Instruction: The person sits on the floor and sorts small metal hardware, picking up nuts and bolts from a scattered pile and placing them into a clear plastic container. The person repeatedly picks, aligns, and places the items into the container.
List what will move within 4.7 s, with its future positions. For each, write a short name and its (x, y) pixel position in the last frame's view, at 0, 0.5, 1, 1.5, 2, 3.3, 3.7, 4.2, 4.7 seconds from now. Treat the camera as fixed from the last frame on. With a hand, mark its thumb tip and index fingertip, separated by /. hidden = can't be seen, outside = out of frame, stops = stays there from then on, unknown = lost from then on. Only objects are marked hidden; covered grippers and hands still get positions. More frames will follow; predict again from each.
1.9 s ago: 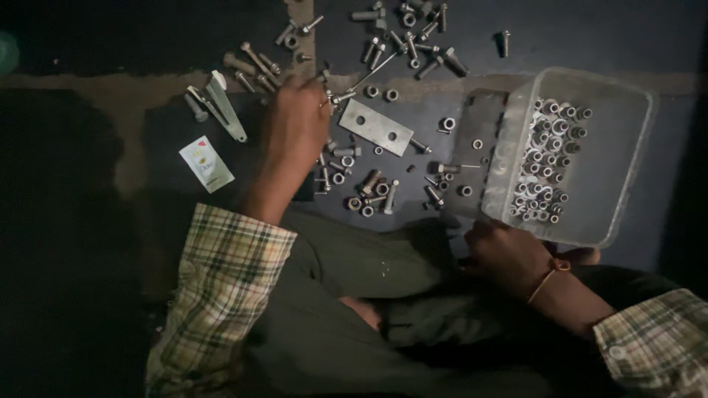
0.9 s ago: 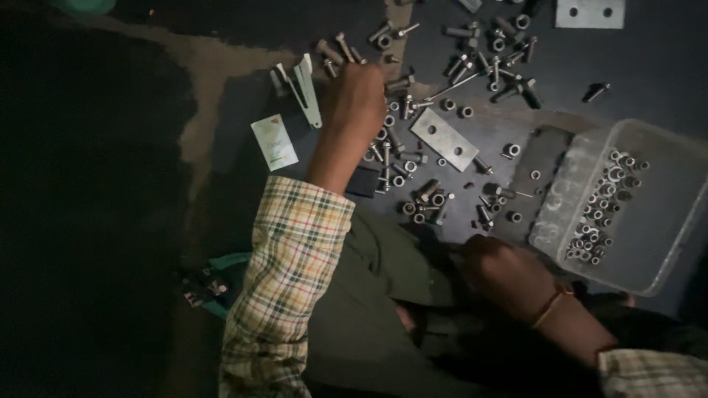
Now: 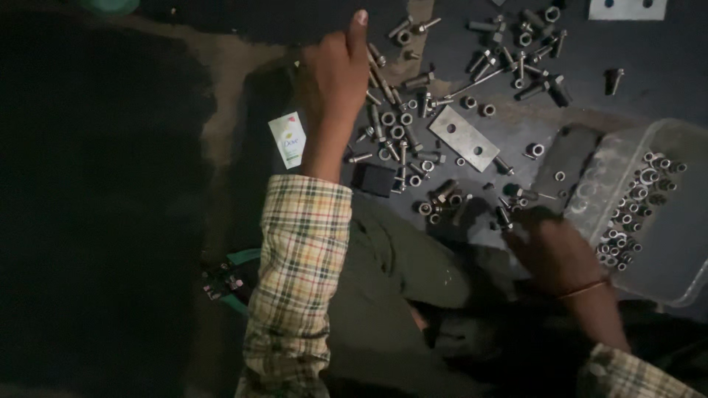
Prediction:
left hand: (361, 17)/(359, 64) (365, 50)/(354, 62) (422, 105)/(417, 108) (477, 157)/(471, 154) (488, 181)/(494, 178) (692, 330)/(679, 313) (680, 314)/(688, 321) (668, 231)/(687, 230) (676, 198)/(686, 186)
right hand: (506, 236)/(510, 219) (533, 232)/(530, 217) (454, 242)/(435, 228) (465, 241)/(459, 229) (478, 271)/(481, 266) outside outside (699, 322)/(691, 291) (655, 285)/(632, 265)

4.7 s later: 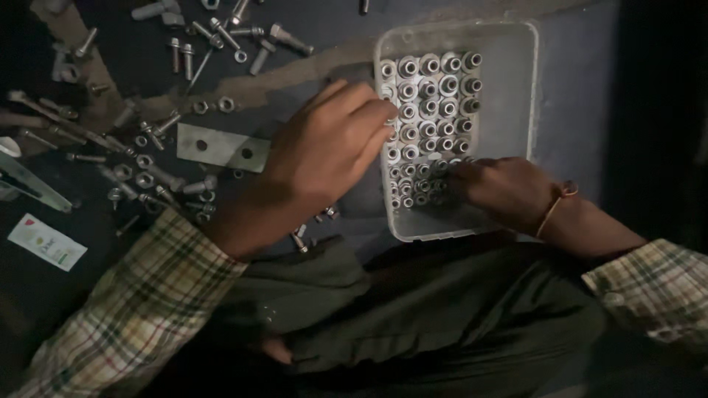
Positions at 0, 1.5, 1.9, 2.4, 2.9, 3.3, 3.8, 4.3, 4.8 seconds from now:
metal plate with two holes: (222, 148) (222, 148) (222, 148) (222, 148) (222, 148) (203, 127) (261, 163) (370, 268) (506, 229)
left hand: (388, 135)/(391, 117) (328, 130)/(322, 125) (353, 166)/(348, 160) (420, 192)/(395, 191) (336, 207)/(327, 206) (239, 182)/(241, 193) (232, 150)/(244, 145) (334, 215)/(344, 215) (490, 127)/(479, 132)
right hand: (477, 192)/(452, 181) (472, 198)/(477, 203) (468, 203)/(462, 199) (530, 139)/(555, 96) (406, 149)/(398, 100) (245, 151)/(242, 115) (267, 164)/(276, 163) (408, 303)/(415, 217) (502, 248)/(511, 112)

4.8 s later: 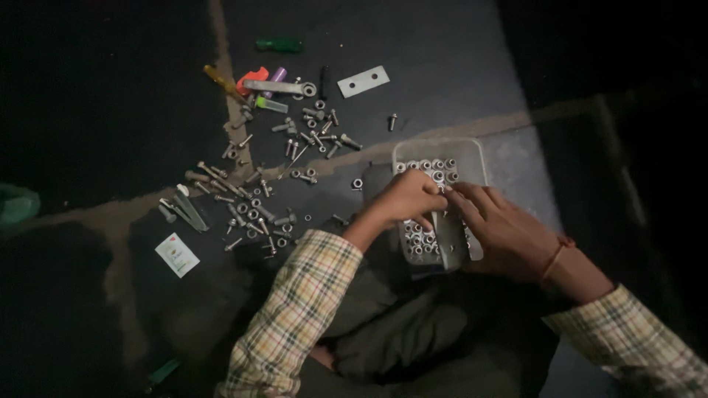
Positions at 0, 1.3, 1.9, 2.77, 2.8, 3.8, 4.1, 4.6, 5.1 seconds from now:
metal plate with two holes: (447, 234) (404, 171) (414, 171) stops
metal plate with two holes: (363, 82) (363, 82) (363, 82) (375, 50) (374, 52) (427, 100) (465, 165) (439, 177) (437, 185)
left hand: (445, 204)/(441, 209) (373, 142)/(374, 146) (320, 172)/(320, 171) (360, 64)/(355, 45) (360, 64)/(355, 45) (427, 97)/(431, 91) (440, 120)/(437, 116) (438, 158)/(435, 150) (441, 156)/(440, 150)
right hand: (462, 268)/(444, 189) (413, 212)/(411, 144) (405, 135)/(423, 137) (374, 57)/(386, 26) (375, 60)/(385, 29) (428, 153)/(435, 42) (473, 205)/(461, 123) (448, 202)/(443, 154) (438, 202)/(429, 168)

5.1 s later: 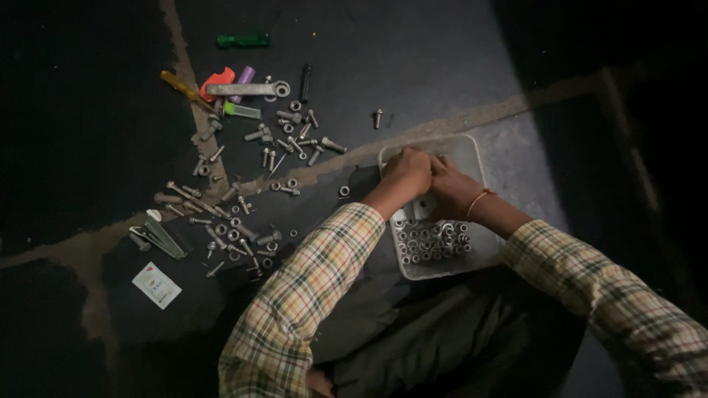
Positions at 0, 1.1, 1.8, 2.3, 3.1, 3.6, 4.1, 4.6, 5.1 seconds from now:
metal plate with two holes: (423, 206) (412, 185) (412, 185) (400, 168) (412, 197) (421, 170) stops
steel ring wrench: (247, 90) (250, 85) (255, 86) (292, 80) (399, 125) (459, 173) (450, 191) (444, 186) (443, 186)
left hand: (425, 175)/(425, 169) (293, 87)/(299, 78) (242, 97)/(238, 85) (285, 97)/(274, 85) (394, 142)/(380, 133) (462, 183)/(449, 182) (436, 198)/(437, 192) (428, 209)/(429, 200) (427, 208)/(428, 199)
right hand: (428, 223)/(415, 188) (452, 203)/(448, 173) (439, 204)/(436, 193) (391, 212)/(381, 197) (409, 204)/(406, 186) (459, 206)/(462, 194) (452, 216)/(465, 211) (442, 207)/(457, 205) (447, 218)/(452, 215)

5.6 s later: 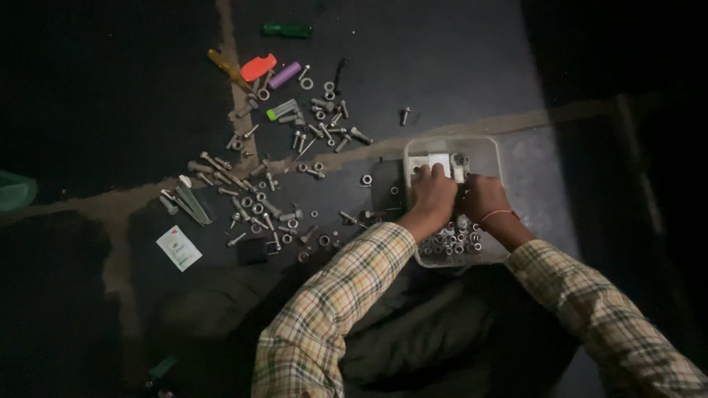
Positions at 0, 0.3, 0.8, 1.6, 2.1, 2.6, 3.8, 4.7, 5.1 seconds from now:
metal plate with two holes: (439, 163) (437, 170) (424, 187) stops
steel ring wrench: (460, 178) (459, 198) (443, 197) stops
teal-handled pliers: (160, 374) (160, 374) (160, 374) outside outside (152, 393) outside stops
left hand: (443, 198)/(445, 189) (439, 200)/(443, 186) (143, 287)/(134, 274) outside/(145, 392) outside outside/(136, 387) outside outside (161, 322)/(156, 318)
right hand: (457, 198)/(467, 189) (455, 199)/(469, 193) (413, 213)/(416, 203) (365, 272)/(369, 265) (359, 273)/(365, 258) (346, 277)/(348, 266) (338, 276)/(338, 262) (359, 288)/(363, 284) (360, 282)/(355, 273)

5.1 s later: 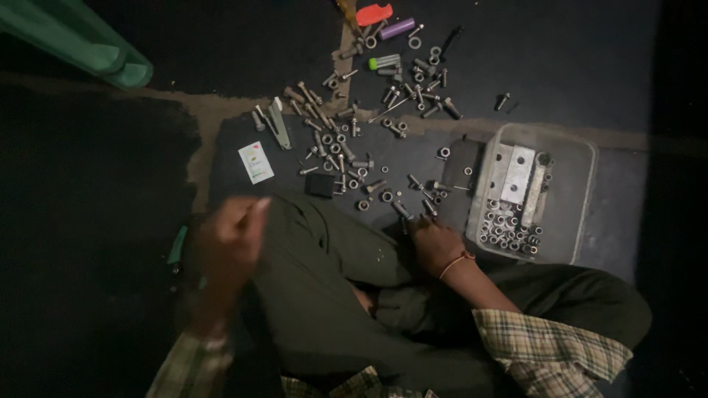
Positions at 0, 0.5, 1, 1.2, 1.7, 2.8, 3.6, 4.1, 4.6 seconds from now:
silver hex nut: (444, 153) (444, 153) (444, 153) (447, 137) hidden (510, 139) hidden hidden hidden
dull steel hex nut: (363, 205) hidden hidden hidden hidden hidden hidden (427, 200) (506, 147)
left hand: (256, 207)/(252, 203) (383, 169)/(382, 164) (385, 174)/(383, 169) (387, 173)/(384, 169) (393, 163)/(387, 155) (422, 150)/(421, 149) (367, 211)/(368, 207) (429, 203)/(420, 205) (442, 144)/(437, 154)
right hand: (421, 240)/(417, 230) (426, 233)/(426, 234) (439, 193)/(442, 170) (441, 159)/(447, 139) (446, 164)/(443, 155) (518, 139)/(530, 139) (390, 239)/(391, 230) (436, 208)/(433, 190) (510, 154)/(521, 148)

